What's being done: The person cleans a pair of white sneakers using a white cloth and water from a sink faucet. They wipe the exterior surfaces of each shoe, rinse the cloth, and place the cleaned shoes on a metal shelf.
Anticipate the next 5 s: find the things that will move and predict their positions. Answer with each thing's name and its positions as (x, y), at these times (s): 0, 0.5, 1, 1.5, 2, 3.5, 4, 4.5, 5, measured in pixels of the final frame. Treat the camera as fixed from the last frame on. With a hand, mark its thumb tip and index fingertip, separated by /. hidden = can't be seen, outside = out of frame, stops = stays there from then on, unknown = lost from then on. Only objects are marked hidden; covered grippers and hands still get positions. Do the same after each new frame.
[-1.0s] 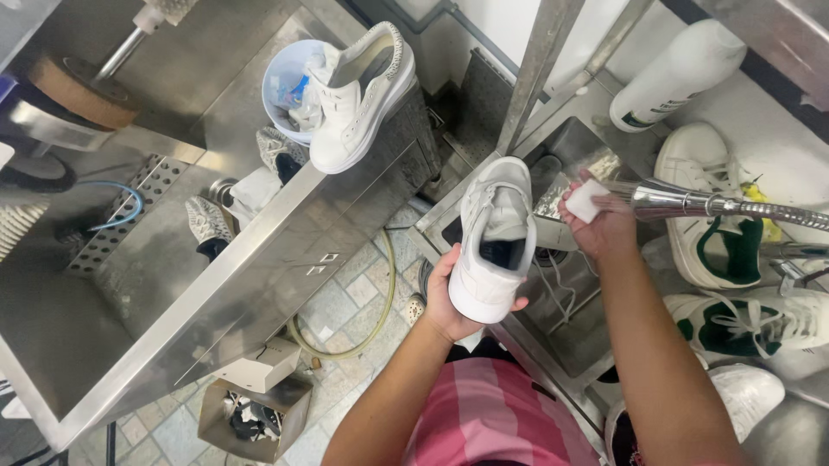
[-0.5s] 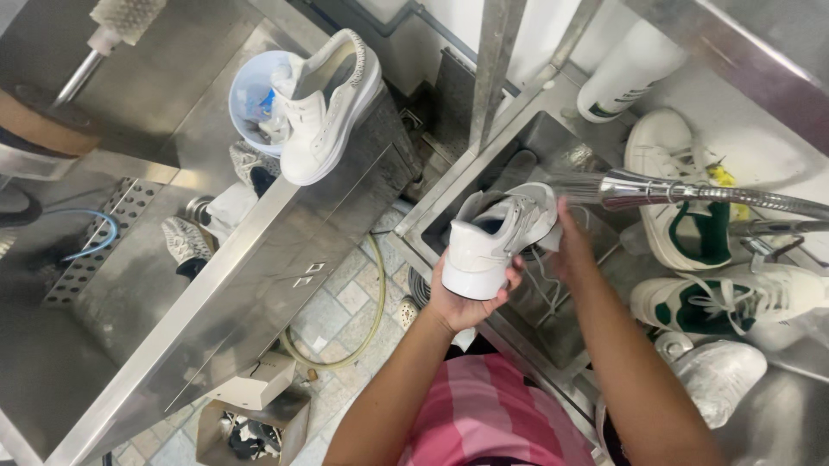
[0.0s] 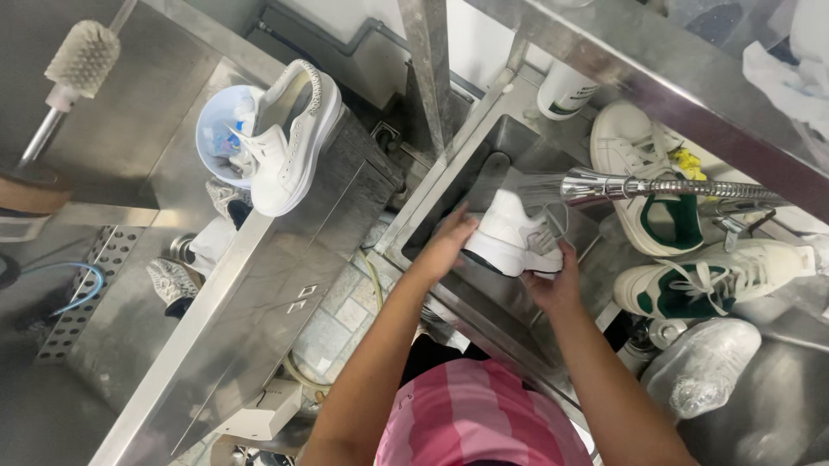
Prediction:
white sneaker with black sole: (513, 238) (505, 264) (486, 262) (477, 258) (463, 258) (480, 262) (505, 231) (539, 235) (527, 280)
small white cleaning sponge: hidden hidden hidden hidden (506, 253) (529, 252) (516, 278) (537, 281) (506, 371)
left hand: (475, 222)/(487, 215) (506, 231)/(506, 240) (475, 217)/(484, 234) (454, 220)/(464, 231) (411, 248)/(416, 260) (418, 265)/(445, 256) (470, 266)/(479, 215) (517, 231)/(510, 220) (490, 287)/(488, 290)
right hand: (563, 240)/(542, 237) (538, 240)/(539, 243) (492, 247)/(494, 238) (521, 231)/(516, 235) (506, 230)/(501, 203) (526, 215)/(532, 191) (526, 240)/(507, 236) (546, 244)/(529, 243) (537, 339)/(525, 324)

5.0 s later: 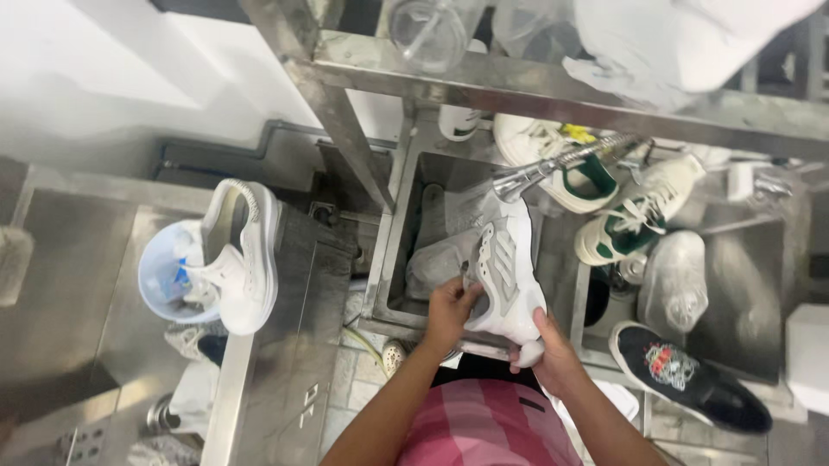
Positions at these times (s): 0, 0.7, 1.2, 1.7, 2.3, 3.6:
white sneaker with black sole: (508, 269) (603, 289) (682, 181) (782, 45) (687, 63) hidden
small white cleaning sponge: (528, 353) hidden hidden hidden hidden (628, 262)
white sneaker with green lining: (640, 210) (640, 210) (640, 210) (640, 210) (640, 210) (443, 301)
left hand: (480, 287)/(480, 291) (508, 317)/(511, 287) (424, 311)/(422, 290) (422, 323)/(420, 306) (500, 287)/(495, 281) (394, 331)/(398, 318)
right hand: (539, 312)/(524, 305) (591, 442)/(686, 402) unknown

